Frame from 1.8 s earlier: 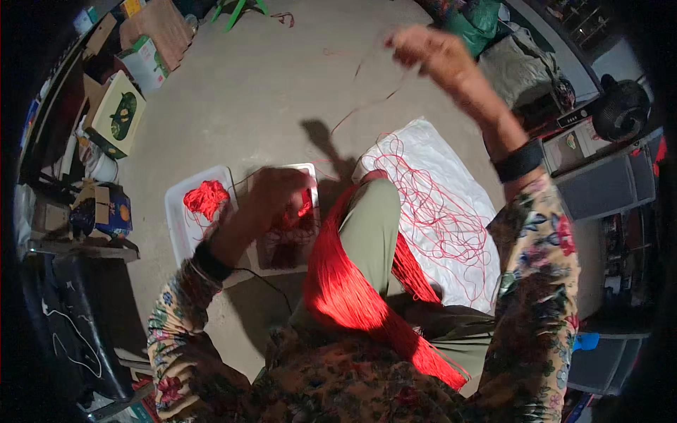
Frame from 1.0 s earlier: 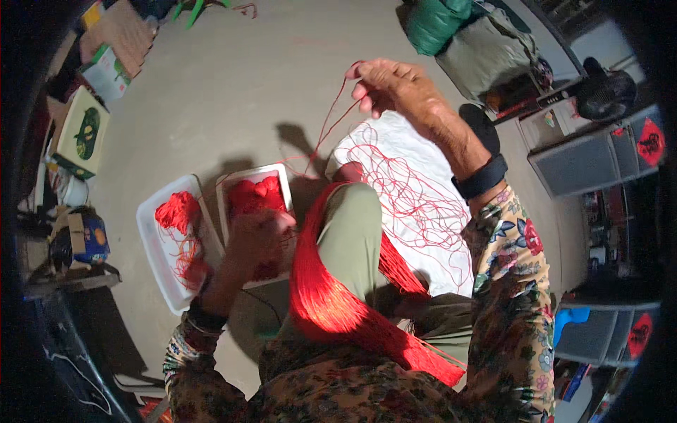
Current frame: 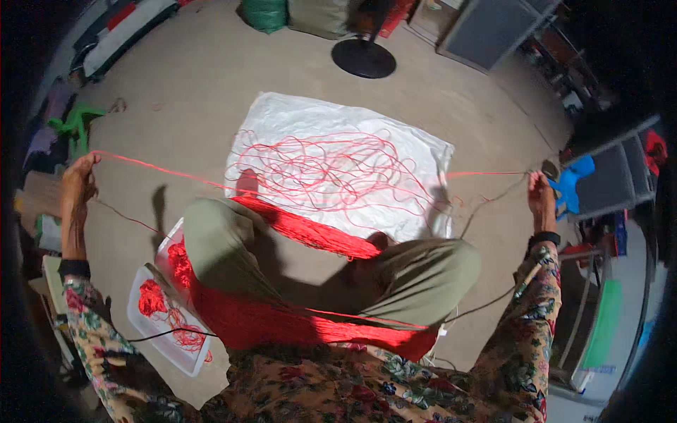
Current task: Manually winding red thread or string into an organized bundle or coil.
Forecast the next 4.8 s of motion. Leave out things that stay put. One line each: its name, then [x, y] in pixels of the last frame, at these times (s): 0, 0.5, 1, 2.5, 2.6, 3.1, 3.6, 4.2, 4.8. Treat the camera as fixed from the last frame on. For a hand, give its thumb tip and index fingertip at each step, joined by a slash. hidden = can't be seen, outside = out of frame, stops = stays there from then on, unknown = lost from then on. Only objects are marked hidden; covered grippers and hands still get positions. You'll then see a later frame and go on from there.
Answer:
thin red thread strand: [317, 185] [311, 160] [312, 167] [387, 169] [389, 175] [378, 156] [345, 118] [243, 147] [340, 163]
left hand: [92, 154]/[99, 158] [297, 175]/[300, 174] [202, 204]/[206, 202] [322, 61]/[329, 69] [301, 71]/[306, 75] [336, 108]/[336, 118] [196, 127]/[198, 134] [247, 69]/[266, 81] [221, 98]/[226, 107]
right hand: [542, 174]/[537, 171] [337, 174]/[325, 143] [480, 118]/[473, 123] [457, 253]/[442, 265] [486, 268]/[478, 278] [447, 159]/[443, 167] [510, 125]/[510, 129] [250, 161]/[237, 157] [490, 209]/[486, 215]

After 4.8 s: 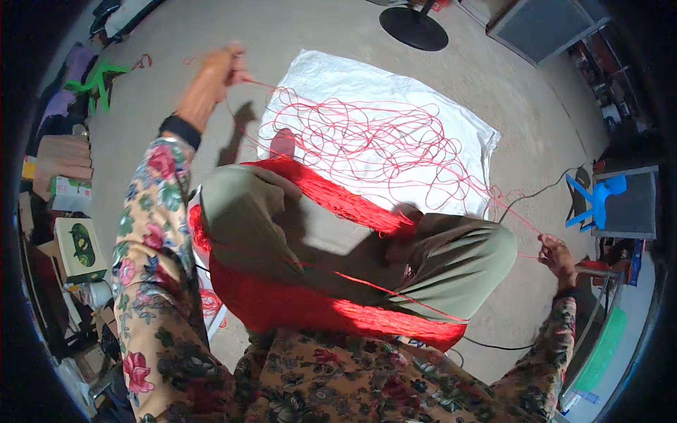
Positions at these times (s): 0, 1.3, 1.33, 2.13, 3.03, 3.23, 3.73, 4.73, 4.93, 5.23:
thin red thread strand: [402, 148] [293, 177] [293, 185] [372, 136] [373, 120] [395, 58] [174, 153] [398, 100] [389, 134] [427, 97]
left hand: [243, 43]/[250, 54] [166, 67]/[200, 80] [193, 43]/[234, 59] [295, 48]/[289, 58] [405, 99]/[431, 79] [310, 75]/[317, 79] [127, 156]/[141, 168] [205, 13]/[218, 16] [337, 69]/[327, 79] [431, 92]/[436, 101]
right hand: [548, 233]/[542, 238] [363, 119]/[349, 113] [312, 155]/[294, 126] [526, 188]/[522, 192] [411, 6]/outside [497, 38]/[483, 24] [505, 114]/[507, 113] [544, 226]/[539, 227] [507, 170]/[505, 176] [437, 47]/[423, 41]

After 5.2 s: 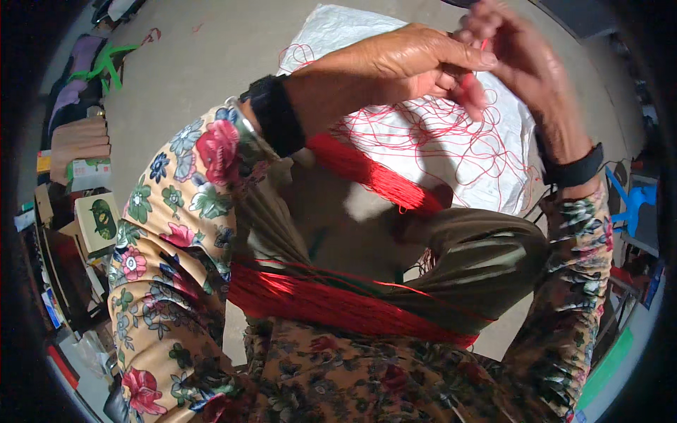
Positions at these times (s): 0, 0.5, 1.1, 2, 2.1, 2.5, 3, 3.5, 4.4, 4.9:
thin red thread strand: [476, 69] [335, 83] [100, 126] [434, 102] [462, 94] [406, 30] [293, 110] [133, 144] [438, 90] [357, 47]
left hand: [483, 63]/[487, 75] [152, 124]/[154, 135] unknown
right hand: [486, 9]/[468, 1] [596, 123]/[593, 115] [132, 215]/[185, 208] [527, 112]/[515, 112] [494, 60]/[476, 56] [586, 89]/[581, 76] [499, 42]/[491, 42] [319, 237]/[311, 213] [472, 49]/[456, 43] [591, 103]/[589, 94]

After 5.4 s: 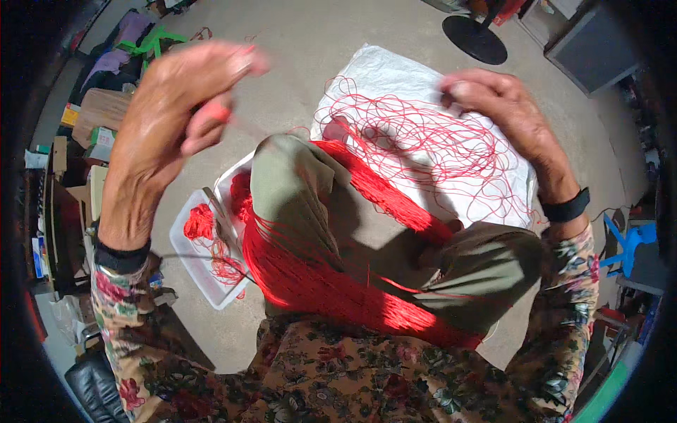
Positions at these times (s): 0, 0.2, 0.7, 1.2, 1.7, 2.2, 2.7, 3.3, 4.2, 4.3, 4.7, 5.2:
thin red thread strand: [381, 127] [372, 97] [455, 93] [478, 135] [425, 84] [419, 112] [447, 76] [443, 133] [274, 120] [267, 114] [331, 43] [407, 99]
left hand: [250, 55]/[259, 71] outside/[380, 12] [223, 5]/[234, 5] [496, 111]/[493, 118] [258, 57]/[253, 63] [304, 12]/[324, 34] outside [407, 10]/[403, 18] [202, 115]/[205, 126] [197, 116]/[203, 127] outside [167, 34]/[176, 30]
right hand: [469, 96]/[451, 96] [363, 161]/[328, 133] [599, 255]/[592, 259] [512, 94]/[500, 92] [592, 159]/[590, 154] [499, 102]/[482, 102] [584, 230]/[578, 242] [550, 126]/[541, 128] [495, 115]/[491, 110] [461, 100]/[454, 103] [244, 203]/[234, 192] [600, 220]/[596, 227]

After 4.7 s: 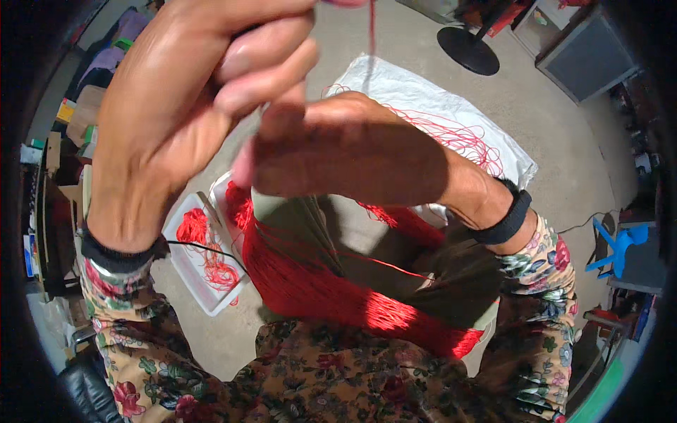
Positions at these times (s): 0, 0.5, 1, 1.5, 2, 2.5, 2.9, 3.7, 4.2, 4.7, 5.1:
thin red thread strand: [371, 42] [413, 105] [442, 143] [469, 93] [292, 96] [356, 44] [426, 66] [491, 107] [400, 109] [399, 158] [451, 104]
left hand: outside [180, 30]/[189, 28] [438, 67]/[433, 75] [376, 71]/[369, 75] [248, 78]/[247, 88] outside [198, 7]/[211, 5] [516, 92]/[512, 104] [251, 84]/[246, 90] [320, 46]/[338, 59] outside
right hand: [272, 186]/[256, 178] [591, 218]/[587, 225] [529, 127]/[518, 127] [574, 128]/[569, 120] [504, 122]/[498, 125] [362, 120]/[322, 112] [592, 184]/[588, 193] [507, 43]/[498, 46] [579, 169]/[578, 172] [458, 112]/[438, 101] [547, 180]/[536, 194]

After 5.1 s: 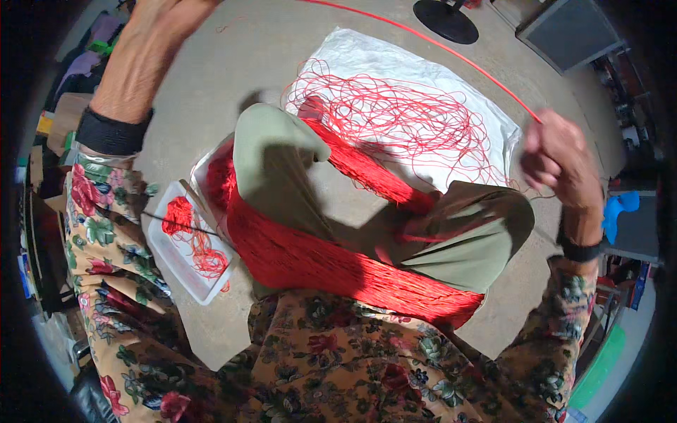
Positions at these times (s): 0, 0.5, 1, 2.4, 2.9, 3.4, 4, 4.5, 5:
thin red thread strand: [428, 39] [417, 111] [468, 89] [375, 114] [377, 195] [419, 148] [282, 78] [366, 121] [355, 126]
left hand: outside outside/[315, 0] [472, 54]/[493, 67] unknown
right hand: [545, 129]/[534, 145] [562, 160]/[556, 162] [500, 21]/[489, 20] [571, 124]/[566, 122] [520, 270]/[514, 266] [497, 299]/[495, 296] [466, 285]/[458, 291] [407, 290]/[404, 294] [408, 293]/[409, 299]

